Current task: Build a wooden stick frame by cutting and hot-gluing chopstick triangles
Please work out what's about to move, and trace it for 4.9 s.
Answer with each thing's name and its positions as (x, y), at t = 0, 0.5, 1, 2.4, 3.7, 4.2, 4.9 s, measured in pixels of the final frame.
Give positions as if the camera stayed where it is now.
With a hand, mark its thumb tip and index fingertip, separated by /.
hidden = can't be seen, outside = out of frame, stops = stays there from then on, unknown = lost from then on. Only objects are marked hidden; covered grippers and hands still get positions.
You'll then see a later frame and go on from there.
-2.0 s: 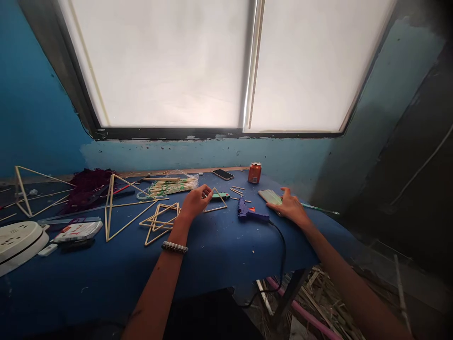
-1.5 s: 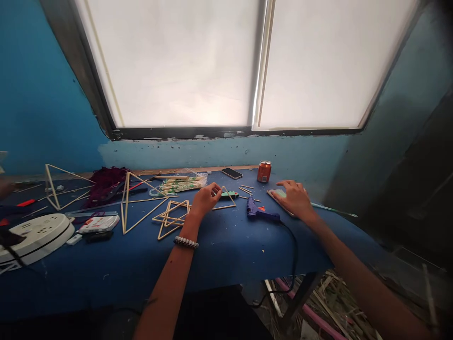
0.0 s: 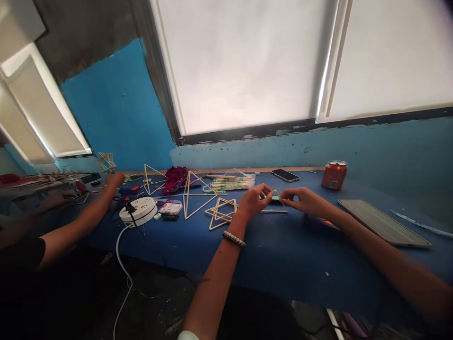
six-pointed wooden stick star: (222, 212) (232, 209) (232, 209) (234, 178) (213, 156) (213, 156) (234, 162)
left hand: (270, 192)/(271, 194) (234, 211)/(231, 212) (240, 215)/(235, 218) (238, 193)/(237, 190) (218, 165)/(214, 163) (217, 164)/(213, 162) (245, 172)/(242, 170)

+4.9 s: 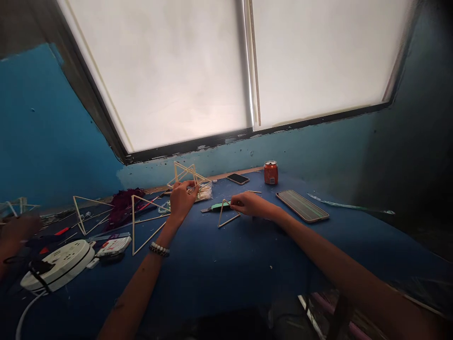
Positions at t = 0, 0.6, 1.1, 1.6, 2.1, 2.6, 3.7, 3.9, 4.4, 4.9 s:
six-pointed wooden stick star: (185, 178) (195, 234) (190, 235) (190, 235) (189, 212) (181, 199) stops
left hand: (197, 186)/(196, 184) (198, 224)/(196, 227) (175, 228)/(179, 226) (190, 218)/(185, 221) (185, 195)/(181, 197) (175, 193)/(174, 188) (182, 202)/(169, 186) (181, 200)/(162, 186) (178, 199)/(169, 190) (176, 196)/(179, 197)

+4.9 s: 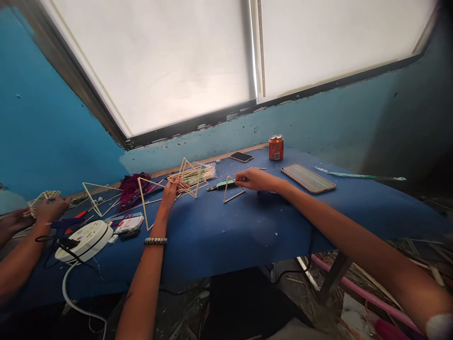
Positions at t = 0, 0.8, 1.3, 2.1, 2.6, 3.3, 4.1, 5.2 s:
six-pointed wooden stick star: (186, 178) (186, 178) (186, 178) (187, 180) (188, 180) (196, 195) (194, 189) (191, 180)
left hand: (180, 177)/(183, 178) (177, 183)/(183, 182) (177, 184)/(182, 182) (177, 184)/(183, 182) (177, 181)/(185, 181) (185, 185)/(189, 182) (180, 181)/(182, 181) (180, 183)/(185, 177)

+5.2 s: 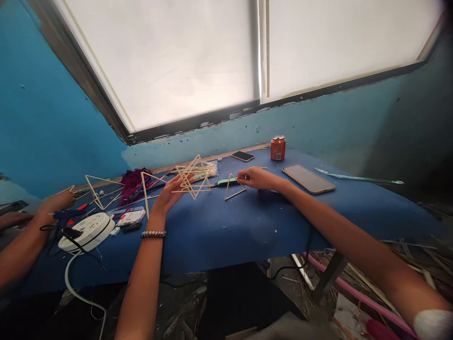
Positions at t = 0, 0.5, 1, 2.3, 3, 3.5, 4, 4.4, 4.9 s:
six-pointed wooden stick star: (194, 177) (188, 172) (191, 177) (195, 200) stops
left hand: (183, 179)/(188, 173) (186, 184)/(183, 175) (180, 177)/(183, 176) (178, 171)/(181, 173) (232, 179)/(229, 178) stops

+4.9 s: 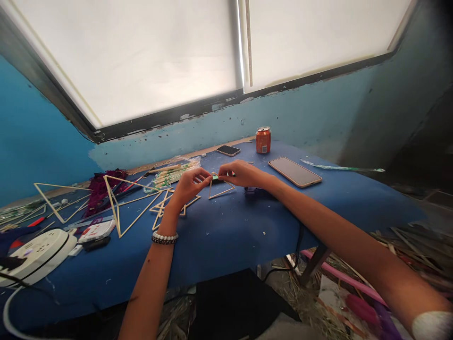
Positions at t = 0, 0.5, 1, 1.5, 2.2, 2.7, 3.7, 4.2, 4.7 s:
six-pointed wooden stick star: (173, 205) (173, 205) (173, 205) (174, 207) (175, 232) (182, 231) (172, 186) (190, 183) (195, 184)
small wooden stick triangle: (219, 187) (216, 180) (214, 169) (214, 174) (215, 178) (215, 179) (215, 172) (222, 161) (188, 168)
left hand: (214, 177)/(212, 179) (214, 176)/(211, 180) (196, 163)/(195, 162) (167, 199)/(168, 197) (157, 236)/(160, 226) (168, 221)/(167, 220) (161, 173)/(142, 166) (177, 166)/(173, 162) (186, 176)/(190, 171)
right hand: (220, 179)/(219, 180) (218, 173)/(219, 175) (219, 168)/(222, 172) (218, 169)/(219, 171) (217, 173)/(221, 176) (218, 174)/(221, 177) (219, 166)/(222, 171) (226, 153)/(228, 158) (198, 166)/(198, 167)

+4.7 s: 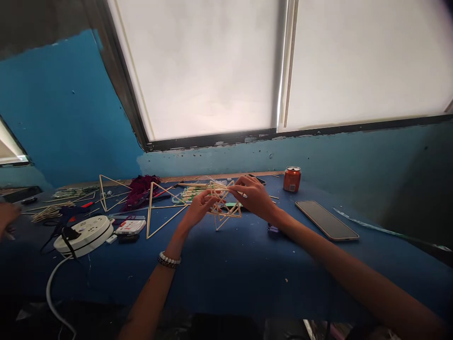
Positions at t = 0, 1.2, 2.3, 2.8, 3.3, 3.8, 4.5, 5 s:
six-pointed wooden stick star: (224, 207) (219, 205) (222, 207) (221, 207) (221, 208) (220, 207) (207, 193) (206, 193)
small wooden stick triangle: (221, 191) (218, 189) (219, 191) (218, 191) (218, 191) (220, 192) (233, 195) (225, 216)
left hand: (218, 198)/(221, 194) (220, 200)/(216, 190) (218, 200)/(215, 190) (218, 200)/(214, 189) (217, 198)/(215, 189) (208, 188)/(214, 189) (197, 191)/(197, 186) (196, 197)/(195, 186)
right hand: (231, 191)/(229, 192) (233, 194)/(234, 196) (234, 193)/(233, 196) (234, 193)/(234, 194) (233, 195)/(234, 196) (236, 194)/(236, 195) (245, 189)/(243, 189) (231, 208)/(230, 210)

